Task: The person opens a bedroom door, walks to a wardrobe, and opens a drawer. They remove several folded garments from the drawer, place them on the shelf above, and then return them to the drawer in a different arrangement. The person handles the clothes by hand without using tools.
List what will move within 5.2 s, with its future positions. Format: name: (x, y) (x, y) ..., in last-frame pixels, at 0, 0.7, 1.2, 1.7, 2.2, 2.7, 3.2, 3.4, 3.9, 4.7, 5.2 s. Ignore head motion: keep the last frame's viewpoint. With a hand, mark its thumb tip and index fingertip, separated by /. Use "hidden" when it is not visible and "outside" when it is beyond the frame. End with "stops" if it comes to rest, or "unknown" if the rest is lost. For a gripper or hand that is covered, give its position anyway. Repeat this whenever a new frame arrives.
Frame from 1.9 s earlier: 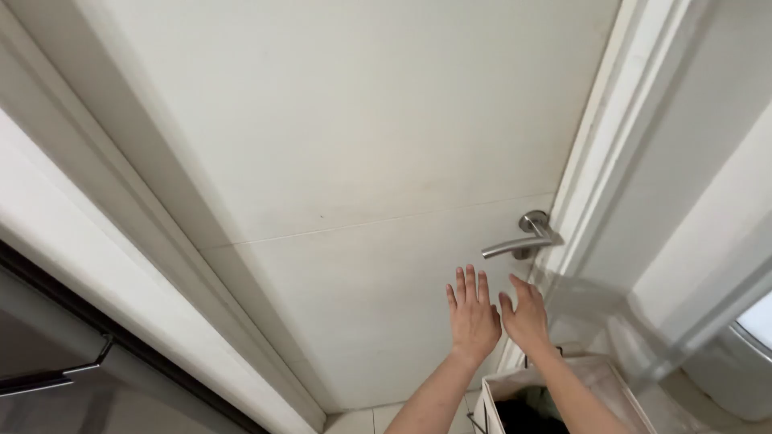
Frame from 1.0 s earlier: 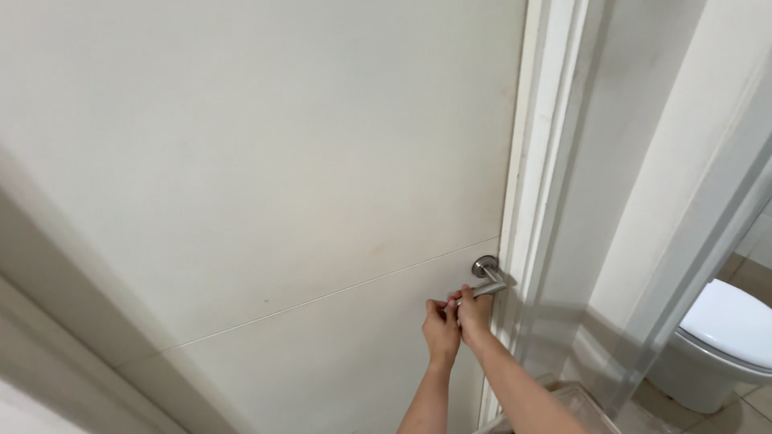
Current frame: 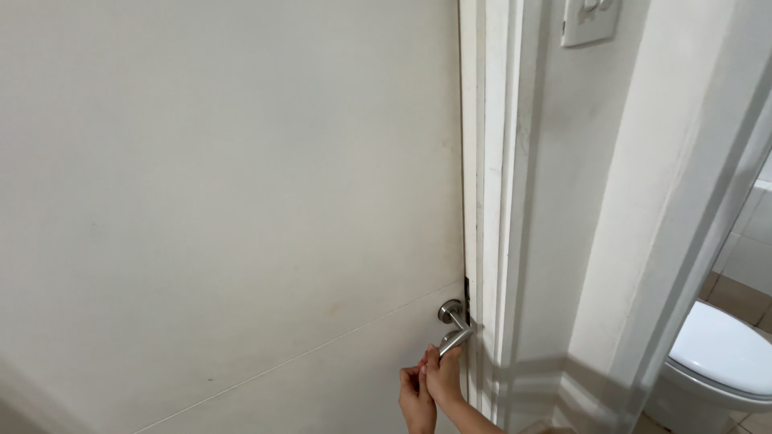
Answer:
white door with silver lever handle: (265, 259) (222, 427) (261, 347) (284, 231) (293, 201) (292, 187) (283, 183) (284, 182) (281, 181) (383, 183) (383, 183)
left hand: (422, 367)/(425, 372) outside outside (467, 373)/(469, 378) (447, 331)/(448, 339) (435, 307)/(436, 320) (422, 288)/(422, 302) (419, 281)/(419, 298) (415, 280)/(413, 295) (485, 376)/(479, 337) (538, 398)/(541, 355)
right hand: (431, 346)/(439, 349) outside outside (478, 351)/(485, 356) (455, 310)/(457, 315) (444, 287)/(448, 298) (430, 274)/(424, 286) (426, 276)/(425, 281) (425, 280)/(423, 281) (515, 369)/(557, 365) (570, 403)/(631, 418)

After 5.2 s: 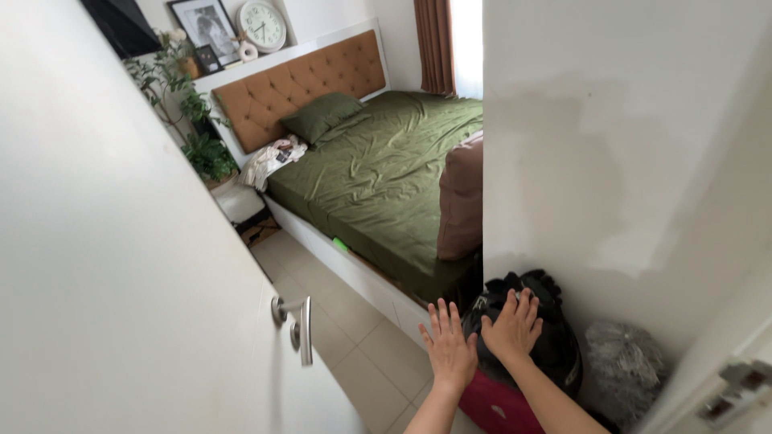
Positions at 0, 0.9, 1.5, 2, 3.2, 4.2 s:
left hand: (474, 335)/(449, 304) (456, 246)/(440, 228) (425, 224)/(416, 205) (421, 215)/(412, 197) (395, 193)/(388, 175) (406, 167)/(405, 148)
right hand: (484, 318)/(515, 290) (464, 249)/(476, 228) (436, 229)/(442, 207) (433, 218)/(434, 197) (409, 195)/(418, 175) (418, 169)/(429, 151)

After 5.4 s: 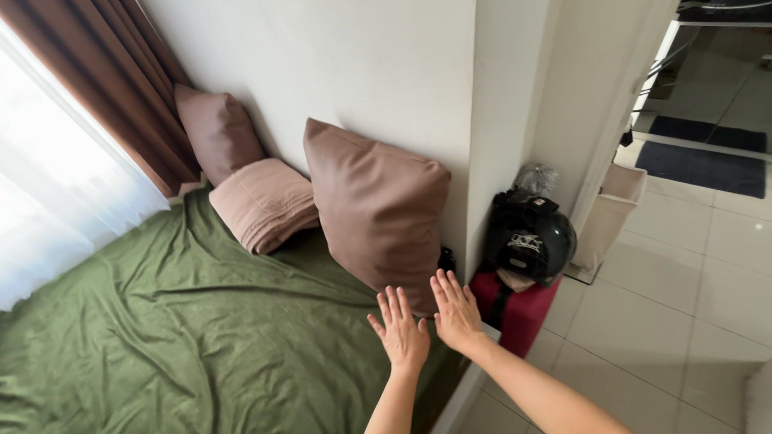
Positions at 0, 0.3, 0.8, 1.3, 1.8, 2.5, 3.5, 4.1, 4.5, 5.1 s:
left hand: (424, 322)/(397, 289) (458, 317)/(434, 281) (494, 299)/(478, 258) (560, 305)/(559, 262) (738, 330)/(764, 287) outside outside outside outside outside
right hand: (438, 314)/(435, 276) (471, 312)/(473, 275) (514, 304)/(525, 265) (573, 311)/(600, 281) (749, 346)/outside outside outside outside outside outside

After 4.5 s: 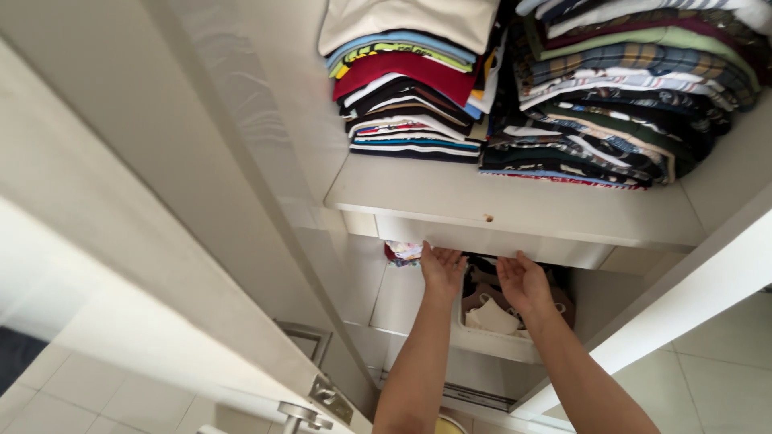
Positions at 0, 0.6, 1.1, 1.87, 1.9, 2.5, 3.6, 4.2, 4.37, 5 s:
white wardrobe drawer: (490, 242) (464, 276) (396, 368) outside outside outside outside stops
stack of folded mauve and pink garments: hidden hidden (391, 273) (391, 273) (391, 273) (391, 273) (391, 273) (391, 273) (391, 273) (416, 287)
left hand: (423, 242)/(445, 241) (417, 258)/(436, 260) (395, 312)/(414, 309) (375, 390)/(398, 385) (375, 393)/(397, 387) (375, 409)/(398, 401) outside (415, 317)/(404, 282) (419, 312)/(411, 275) (412, 312)/(413, 265)
right hand: (520, 252)/(512, 252) (520, 273)/(505, 277) (498, 335)/(485, 331) (495, 425)/(489, 408) (495, 427)/(489, 411) outside outside (420, 333)/(417, 283) (427, 326)/(424, 280) (432, 314)/(427, 252)

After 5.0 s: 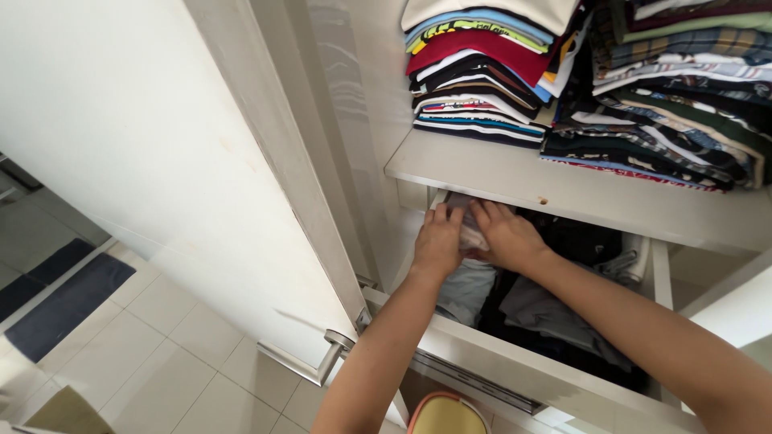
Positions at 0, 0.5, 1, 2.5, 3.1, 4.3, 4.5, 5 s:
stack of folded mauve and pink garments: (468, 223) (470, 224) (465, 216) (470, 215) (487, 220) (501, 163) (495, 131) (501, 139)
left hand: (458, 253)/(462, 210) (458, 284)/(455, 250) (456, 297)/(454, 249) (457, 268)/(455, 247) (467, 272)/(446, 237) (460, 143)/(497, 153) (462, 128)/(479, 139) (459, 236)/(450, 221)
right hand: (476, 255)/(475, 199) (495, 268)/(468, 209) (488, 252)/(477, 202) (481, 250)/(479, 197) (499, 238)/(504, 210) (518, 211)/(515, 163) (518, 178)/(493, 138) (484, 222)/(481, 209)

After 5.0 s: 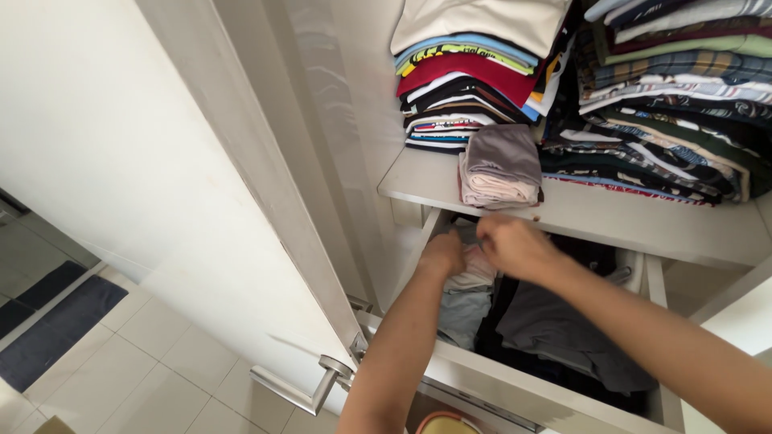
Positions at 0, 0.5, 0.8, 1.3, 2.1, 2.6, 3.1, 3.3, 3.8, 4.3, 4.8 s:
stack of folded mauve and pink garments: (501, 166) (501, 166) (501, 166) (501, 166) (501, 166) (533, 181) (513, 197) (518, 192) (542, 189) (501, 238) (515, 192)
folded light gray garment: (468, 233) (489, 266) (490, 265) (492, 258) (522, 256) (520, 266) (504, 287) (500, 281) (493, 276) (493, 257) (493, 238)
small pale pink garment: (473, 263) (477, 242) (478, 238) (472, 231) (468, 275) hidden hidden hidden (490, 308) stops
left hand: (461, 255)/(452, 239) (456, 235)/(450, 228) (458, 238)/(450, 222) (463, 227)/(451, 221) (465, 252)/(451, 233) (502, 228)/(523, 240) (483, 244)/(502, 254) (478, 241)/(501, 251) (454, 227)/(485, 226) (432, 193)/(482, 200) (483, 196)/(458, 191)
right hand: (487, 242)/(484, 229) (496, 245)/(509, 242) (496, 237)/(509, 243) (505, 231)/(496, 232) (530, 234)/(514, 236) (552, 173)/(571, 171) (503, 204)/(511, 207) (509, 195)/(520, 191) (544, 179)/(530, 180) (498, 220)/(489, 208) (521, 189)/(523, 204)

